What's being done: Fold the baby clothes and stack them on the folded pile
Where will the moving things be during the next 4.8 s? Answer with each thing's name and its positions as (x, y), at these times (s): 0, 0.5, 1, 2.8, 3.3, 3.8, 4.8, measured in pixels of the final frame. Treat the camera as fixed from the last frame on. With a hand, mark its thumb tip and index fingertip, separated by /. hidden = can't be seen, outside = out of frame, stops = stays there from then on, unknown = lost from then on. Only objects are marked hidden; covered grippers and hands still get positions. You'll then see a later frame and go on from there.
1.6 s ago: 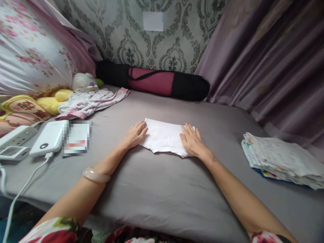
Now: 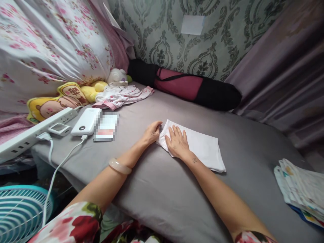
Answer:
folded white baby garment: (192, 145) (193, 145) (190, 144) (188, 145) (183, 144) (236, 155) outside
left hand: (159, 126)/(164, 124) (158, 127)/(163, 123) (165, 130)/(167, 125) (168, 132)/(162, 135) (177, 128)/(170, 127) (246, 137)/(226, 125) outside
right hand: (166, 136)/(169, 128) (162, 129)/(165, 122) (182, 138)/(184, 129) (218, 150)/(218, 157) (214, 153)/(214, 150) (268, 163)/(260, 155) outside

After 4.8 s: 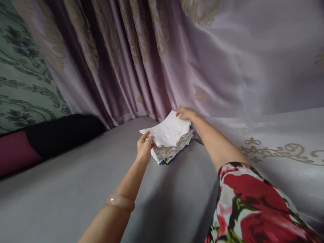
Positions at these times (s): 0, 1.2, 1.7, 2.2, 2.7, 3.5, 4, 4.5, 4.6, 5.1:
folded white baby garment: (168, 130) (131, 148) (29, 195) stops
left hand: (154, 135)/(151, 131) outside outside outside outside unknown
right hand: (176, 114)/(177, 111) (153, 131)/(153, 128) unknown

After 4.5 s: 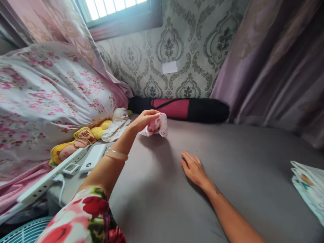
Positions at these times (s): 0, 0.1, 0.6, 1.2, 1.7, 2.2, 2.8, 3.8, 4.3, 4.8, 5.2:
pink heart-print long-sleeved baby shirt: (156, 126) (162, 130) (173, 149) (200, 160) (197, 159) (208, 156) (212, 157) (199, 171) (189, 172) (197, 168) (191, 174)
left hand: (161, 115)/(161, 116) (170, 120)/(170, 120) (194, 149)/(193, 145) (193, 155)/(197, 150) (200, 148)/(198, 147) (190, 150)/(189, 150) (184, 140)/(184, 139) unknown
right hand: (184, 160)/(180, 153) (188, 153)/(185, 147) (200, 143)/(196, 143) (233, 157)/(230, 160) (205, 149)/(202, 149) (225, 137)/(226, 142) (226, 140)/(225, 142) (207, 159)/(207, 161) stops

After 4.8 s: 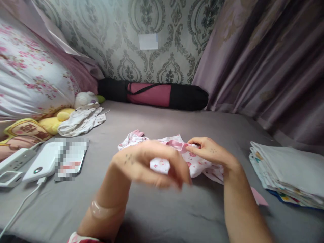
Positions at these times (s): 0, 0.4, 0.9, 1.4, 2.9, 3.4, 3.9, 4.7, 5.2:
pink heart-print long-sleeved baby shirt: (177, 154) (171, 160) (171, 156) (170, 159) (167, 120) (186, 167) (173, 135) (171, 111) (167, 135)
left hand: (183, 176)/(181, 174) (165, 147)/(165, 145) (163, 134)/(161, 137) (159, 147)/(156, 146) (145, 71)/(146, 73) unknown
right hand: (187, 148)/(186, 149) (187, 147)/(186, 149) (187, 144)/(187, 146) (188, 141)/(191, 149) (216, 75)/(218, 78) (226, 90)/(221, 93) (225, 107)/(219, 107) (228, 76)/(221, 76) (291, 61)/(271, 61)

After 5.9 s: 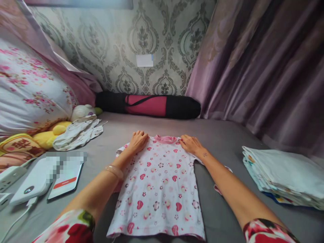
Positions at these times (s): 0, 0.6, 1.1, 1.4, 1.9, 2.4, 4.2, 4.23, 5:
pink heart-print long-sleeved baby shirt: (160, 182) (159, 162) (159, 161) (159, 162) (160, 158) (157, 157) (157, 158) (156, 158) (153, 158)
left hand: (148, 138)/(147, 139) (149, 128)/(148, 129) (158, 135)/(158, 133) (158, 137)/(157, 131) (163, 139)/(162, 135) (190, 154)/(185, 151) unknown
right hand: (180, 141)/(181, 142) (177, 131)/(178, 132) (165, 137)/(166, 133) (164, 138)/(165, 132) (202, 141)/(202, 145) (203, 162)/(209, 164) (233, 145)/(233, 138) (233, 146)/(233, 138) (229, 150)/(231, 145)

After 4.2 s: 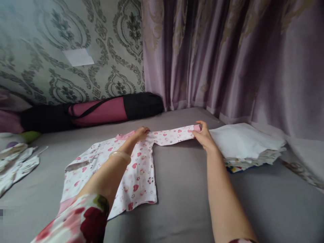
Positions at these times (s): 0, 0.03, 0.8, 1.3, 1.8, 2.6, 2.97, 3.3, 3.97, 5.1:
right hand: (193, 132)/(193, 124) (194, 132)/(193, 124) (192, 136)/(194, 130) (165, 140)/(163, 134) (182, 134)/(185, 131) (158, 145)/(154, 143) (159, 143)/(154, 143) (161, 141)/(156, 142) (143, 149)/(146, 140) (137, 184)/(136, 166)

